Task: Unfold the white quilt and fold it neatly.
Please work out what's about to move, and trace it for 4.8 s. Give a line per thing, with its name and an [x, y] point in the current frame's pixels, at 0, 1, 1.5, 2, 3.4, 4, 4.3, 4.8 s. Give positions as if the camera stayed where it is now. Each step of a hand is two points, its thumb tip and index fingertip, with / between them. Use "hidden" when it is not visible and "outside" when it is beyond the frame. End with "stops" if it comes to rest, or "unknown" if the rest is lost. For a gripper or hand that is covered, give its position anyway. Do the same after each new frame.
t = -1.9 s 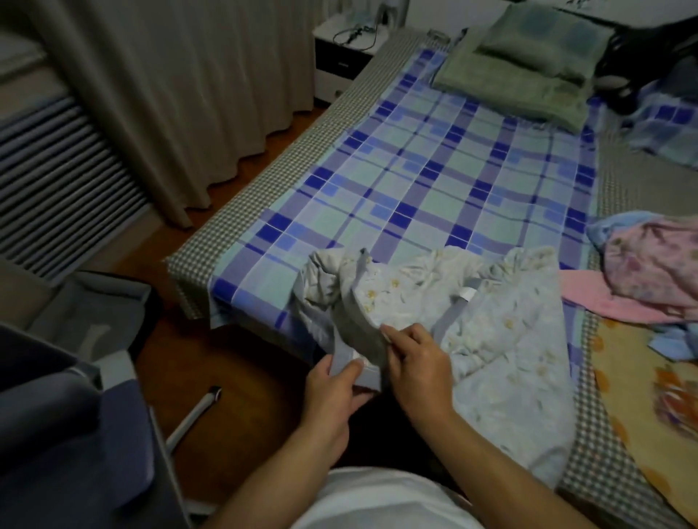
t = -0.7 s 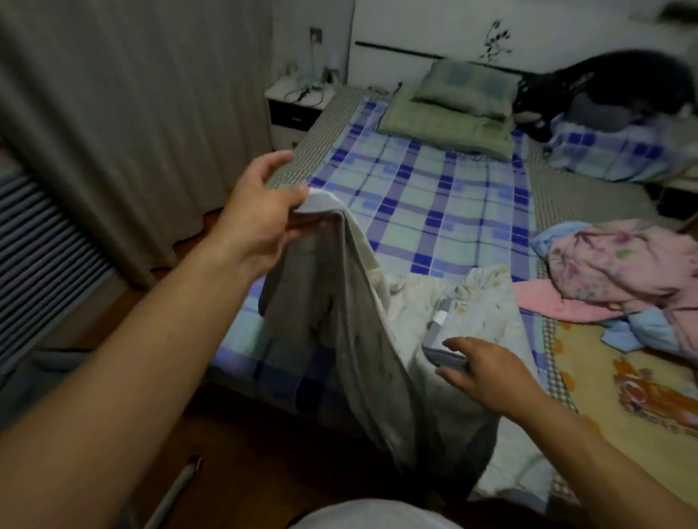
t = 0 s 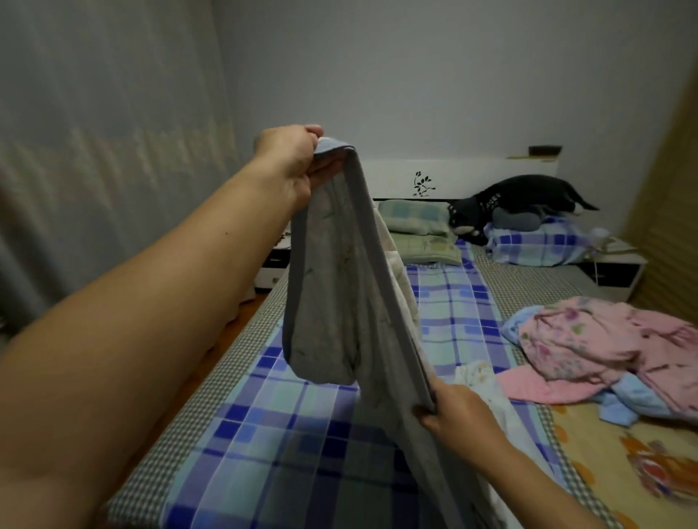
white floral quilt with grey trim: [371, 316] [453, 384] [432, 338] [465, 423] [406, 406] [424, 426] [432, 443] [412, 453]
left hand: [311, 148]/[324, 131] [295, 293]/[310, 296] [286, 452]/[290, 459] outside/[420, 527] [225, 424]/[234, 424] outside [358, 495]/[344, 485] [296, 458]/[305, 455]
right hand: [414, 412]/[415, 388] [571, 332]/[567, 327] [537, 375]/[535, 372] [517, 502]/[497, 471] [438, 508]/[424, 510] outside outside outside

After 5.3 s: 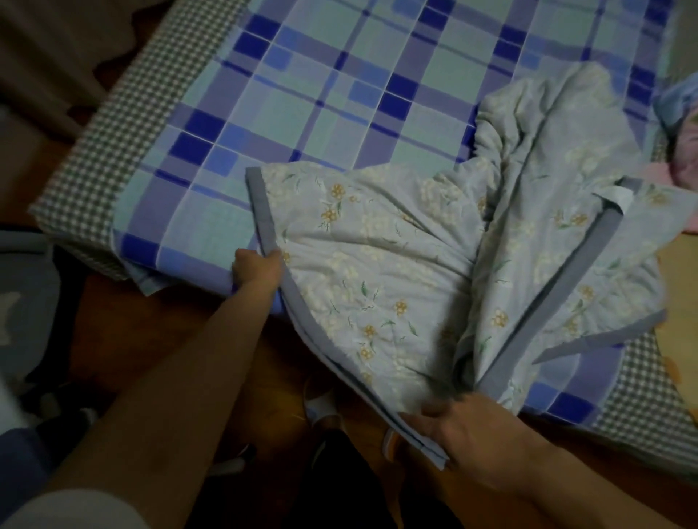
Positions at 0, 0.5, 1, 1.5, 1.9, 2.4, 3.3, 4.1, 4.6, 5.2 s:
white floral quilt with grey trim: [464, 256] [491, 276] [499, 280] [501, 287] [508, 304] [545, 286] outside outside [391, 211] [467, 203]
left hand: [278, 253]/[255, 259] [377, 371]/[348, 385] [379, 384]/[359, 377] [399, 416]/[403, 434] [277, 458]/[262, 460] [363, 473]/[338, 465] [316, 63]/outside outside [45, 251]/[19, 244] [190, 218]/[214, 207]
right hand: [427, 437]/[386, 403] [453, 474]/[407, 428] [460, 474]/[407, 430] [436, 459]/[390, 423] [665, 467]/[677, 466] [522, 356]/[521, 311] outside outside [520, 335]/[492, 305] unknown

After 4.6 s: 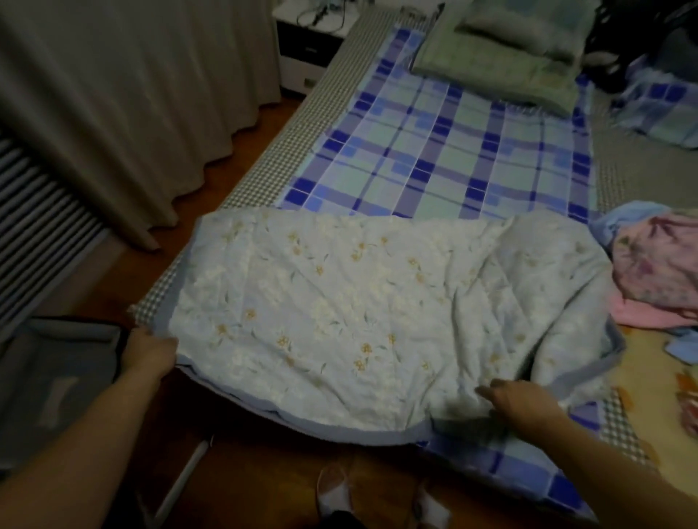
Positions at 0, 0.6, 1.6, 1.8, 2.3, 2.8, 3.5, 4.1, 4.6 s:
white floral quilt with grey trim: [393, 316] [424, 321] [347, 338] [368, 333] [356, 361] [385, 355] [369, 341] [387, 353] [385, 344]
left hand: [174, 343]/[156, 337] [276, 324]/[289, 317] [236, 386]/[206, 372] [246, 377]/[242, 365] [209, 406]/[208, 389] [268, 408]/[274, 389] [277, 434]/[277, 415] [286, 433]/[288, 417] [298, 438]/[309, 427]
right hand: [490, 406]/[469, 384] outside [467, 297]/[476, 298] [540, 71]/[548, 67] [413, 333]/[414, 338] [269, 335]/[273, 329] [542, 211]/[526, 208] [533, 414]/[533, 412] [294, 415]/[304, 398]

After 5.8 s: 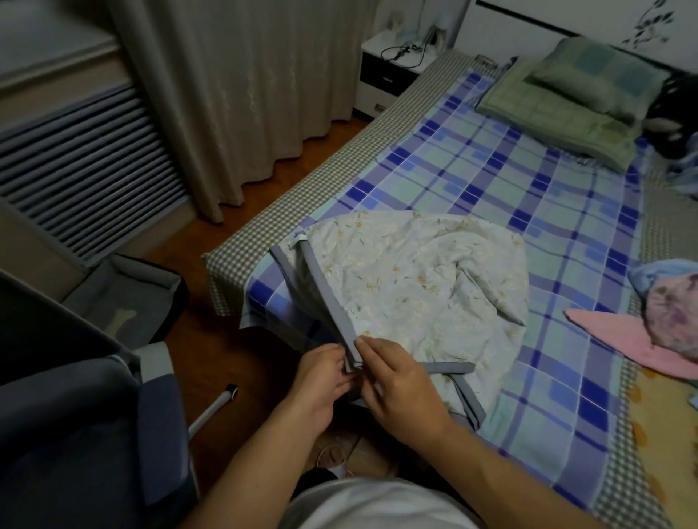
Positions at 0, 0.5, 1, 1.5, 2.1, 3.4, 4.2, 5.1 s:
white floral quilt with grey trim: [414, 300] [422, 279] [573, 270] outside outside [666, 319] [685, 343] [652, 327]
left hand: [347, 351]/[362, 344] [391, 312]/[390, 279] [557, 233]/[560, 209] [653, 191]/outside outside/[655, 194] [645, 317]/[617, 310] [626, 296]/[630, 307] [631, 269]/[594, 261]
right hand: [363, 373]/[358, 339] [444, 311]/[435, 297] outside outside outside outside outside outside

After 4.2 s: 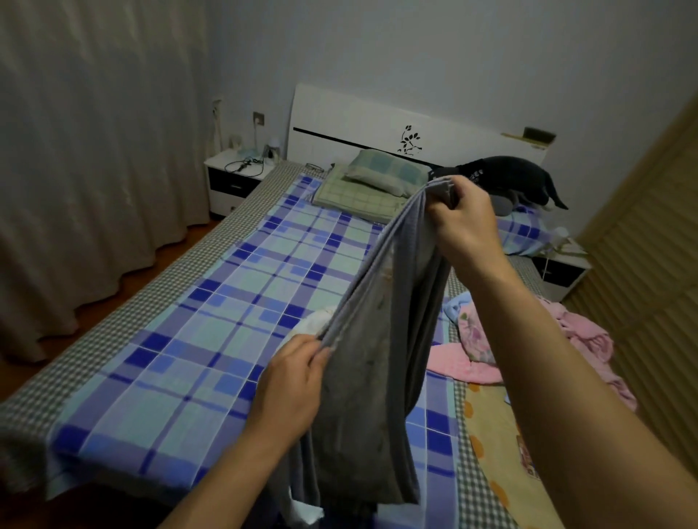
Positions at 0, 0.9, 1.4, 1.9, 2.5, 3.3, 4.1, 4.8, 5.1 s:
white floral quilt with grey trim: [360, 371] [338, 366] [342, 324] [352, 370] [344, 382] [356, 381] [333, 385] [338, 366] [310, 407]
left hand: [324, 346]/[332, 353] [330, 323]/[316, 321] [252, 300]/[260, 301] [277, 378]/[262, 386] [271, 369]/[283, 361] [253, 426]/[259, 400] [318, 478]/[335, 477] [197, 357]/[198, 352] [179, 478]/[190, 481]
right hand: [432, 200]/[422, 191] [364, 222]/[347, 207] [476, 180]/[469, 156] [450, 266]/[436, 240] [441, 275]/[435, 243] [410, 304]/[394, 291] [374, 311]/[367, 303] [387, 279]/[380, 269] [392, 466]/[378, 455]

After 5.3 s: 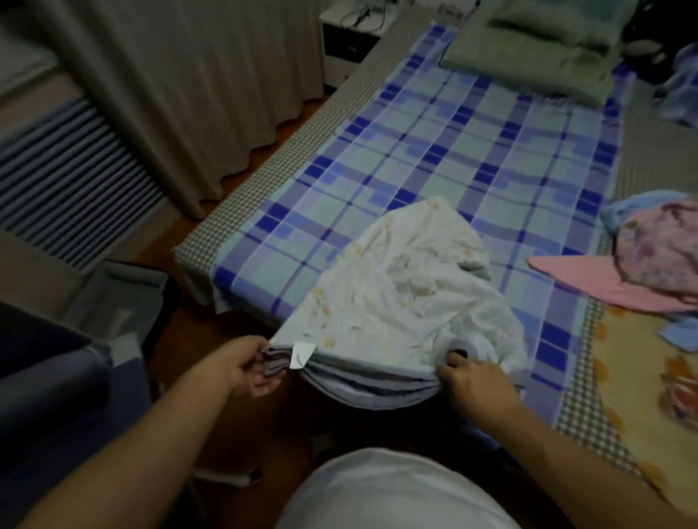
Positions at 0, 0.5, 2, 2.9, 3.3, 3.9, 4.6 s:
white floral quilt with grey trim: [404, 305] [393, 316] outside [426, 263] [431, 259] [516, 25] outside
left hand: [270, 354]/[277, 360] [262, 336]/[276, 338] outside [309, 314]/[307, 317] [280, 319]/[278, 319] outside unknown
right hand: [463, 405]/[453, 390] [437, 469]/[415, 425] unknown

